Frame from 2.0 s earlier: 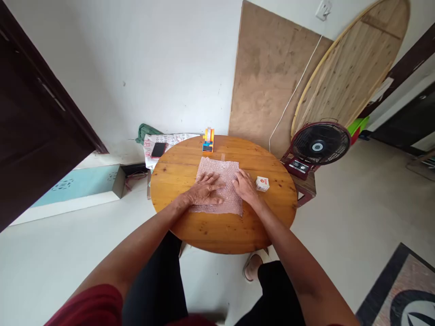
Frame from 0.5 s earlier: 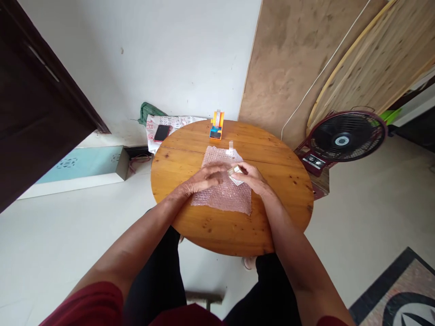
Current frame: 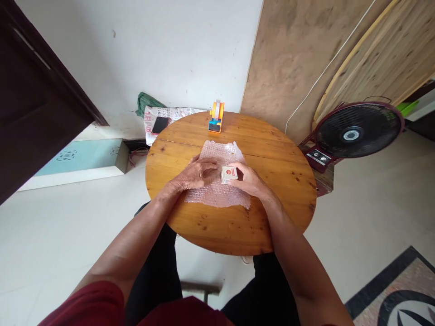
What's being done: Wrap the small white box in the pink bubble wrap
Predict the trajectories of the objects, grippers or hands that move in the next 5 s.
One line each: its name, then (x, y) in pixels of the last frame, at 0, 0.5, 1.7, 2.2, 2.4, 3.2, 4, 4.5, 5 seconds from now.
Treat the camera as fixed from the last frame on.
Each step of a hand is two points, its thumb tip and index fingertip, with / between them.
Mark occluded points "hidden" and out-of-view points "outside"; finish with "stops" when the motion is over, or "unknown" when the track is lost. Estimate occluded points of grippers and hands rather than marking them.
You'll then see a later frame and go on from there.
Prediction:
pink bubble wrap sheet: (220, 176) (220, 176) (220, 176) (226, 165) (225, 164) (227, 168) stops
left hand: (212, 178)/(219, 170) (212, 180)/(220, 167) (203, 207)/(213, 190) (215, 172)/(213, 174) (216, 166)/(214, 166) (222, 171)/(218, 172) (223, 169)/(217, 172) (223, 169)/(217, 172) (219, 174)/(214, 166)
right hand: (229, 182)/(227, 168) (223, 178)/(223, 164) (241, 161)/(231, 162) (243, 168)/(234, 162) (236, 175)/(235, 164) (235, 170)/(238, 172) (235, 169)/(240, 172) (229, 175)/(226, 175) (227, 176)/(225, 176)

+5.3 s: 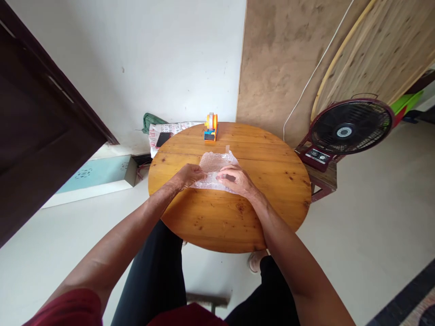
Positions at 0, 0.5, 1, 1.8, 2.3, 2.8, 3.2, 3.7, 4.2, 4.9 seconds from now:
left hand: (209, 176)/(202, 179) (207, 179)/(201, 177) (207, 177)/(203, 175) (219, 173)/(210, 176) (215, 176)/(212, 173) (211, 174)/(207, 174) (212, 176)/(203, 176) (200, 177)/(195, 176) (203, 174)/(199, 176) (215, 172)/(209, 173)

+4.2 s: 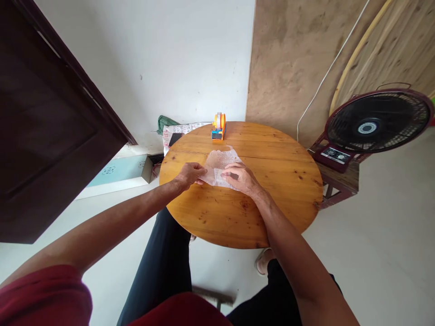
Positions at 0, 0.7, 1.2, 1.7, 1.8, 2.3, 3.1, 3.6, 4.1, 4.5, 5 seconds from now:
pink bubble wrap sheet: (220, 168) (224, 168) (226, 168) (229, 170) (231, 170) (230, 169) (229, 169) (228, 168) (228, 168) (225, 167) (223, 167)
left hand: (208, 171)/(204, 172) (219, 168)/(214, 170) (222, 172)/(222, 172) (222, 177)/(226, 177) (225, 177)/(226, 178) (224, 178)/(228, 176) (224, 179)/(229, 177) (224, 179)/(229, 177) (225, 178)/(229, 178) (224, 178)/(229, 177) (220, 181)/(224, 177)
right hand: (224, 176)/(222, 176) (224, 176)/(222, 176) (224, 177)/(221, 176) (232, 173)/(229, 169) (234, 172)/(231, 167) (234, 173)/(234, 167) (239, 176)/(242, 179) (236, 176)/(242, 180) (235, 173)/(239, 172) (229, 169)/(237, 156) (229, 175)/(230, 163)

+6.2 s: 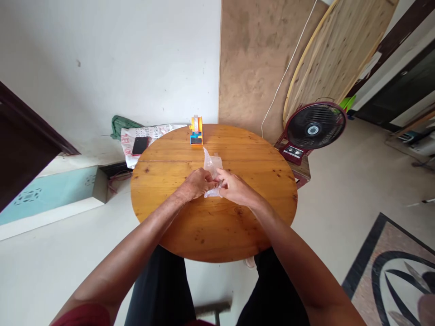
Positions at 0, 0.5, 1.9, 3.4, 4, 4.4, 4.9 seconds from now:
left hand: (218, 185)/(209, 188) (217, 184)/(210, 185) (217, 184)/(212, 181) (217, 184)/(216, 179) (217, 184)/(216, 181) (216, 184)/(217, 183) (216, 184)/(212, 176)
right hand: (220, 189)/(212, 172) (225, 166)/(213, 167) (221, 170)/(222, 172) (219, 165)/(221, 163) (213, 167)/(217, 167) (212, 168)/(215, 166) (214, 168)/(212, 165)

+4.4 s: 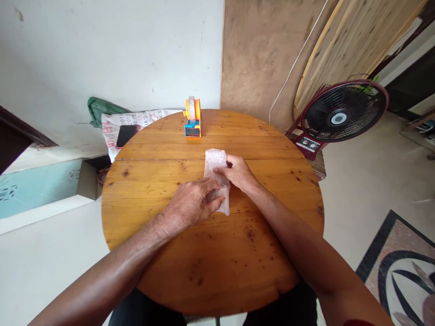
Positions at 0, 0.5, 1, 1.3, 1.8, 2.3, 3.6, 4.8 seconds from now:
small white box with red print: hidden hidden hidden hidden (215, 206) (212, 215) (217, 190) (216, 189)
pink bubble wrap sheet: (217, 181) (219, 181) (217, 188) (217, 194) (214, 204) (212, 212) (217, 184) (216, 182)
left hand: (219, 197)/(220, 193) (218, 196)/(213, 184) (221, 196)/(213, 179) (220, 197)/(210, 190) (215, 206)/(213, 197) (196, 221)/(214, 205) (220, 171)/(219, 178) (225, 189)/(224, 174)
right hand: (214, 170)/(217, 167) (216, 175)/(213, 169) (216, 190)/(220, 188) (220, 199)/(218, 196) (220, 218)/(214, 196) (224, 220)/(214, 205) (229, 176)/(226, 181) (226, 190)/(226, 179)

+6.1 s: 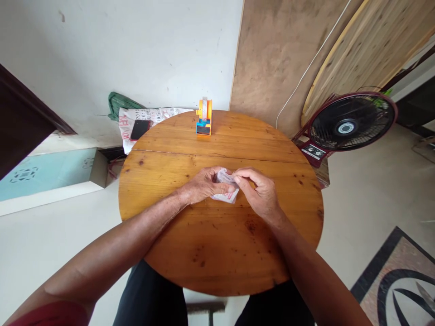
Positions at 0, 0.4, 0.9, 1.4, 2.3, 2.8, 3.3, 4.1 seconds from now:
small white box with red print: (225, 188) (225, 189) (226, 187) (224, 185) (226, 179) (225, 183) stops
left hand: (238, 190)/(233, 180) (228, 186)/(232, 176) (230, 182)/(233, 174) (228, 174)/(230, 171) (226, 170)/(229, 164) (226, 167)/(222, 168) (232, 177)/(227, 170) (225, 178)/(229, 180)
right hand: (237, 178)/(233, 180) (237, 179)/(233, 181) (240, 179)/(234, 180) (236, 186)/(225, 179) (225, 192)/(232, 158) (228, 192)/(227, 167) (227, 193)/(225, 166) (237, 185)/(232, 174)

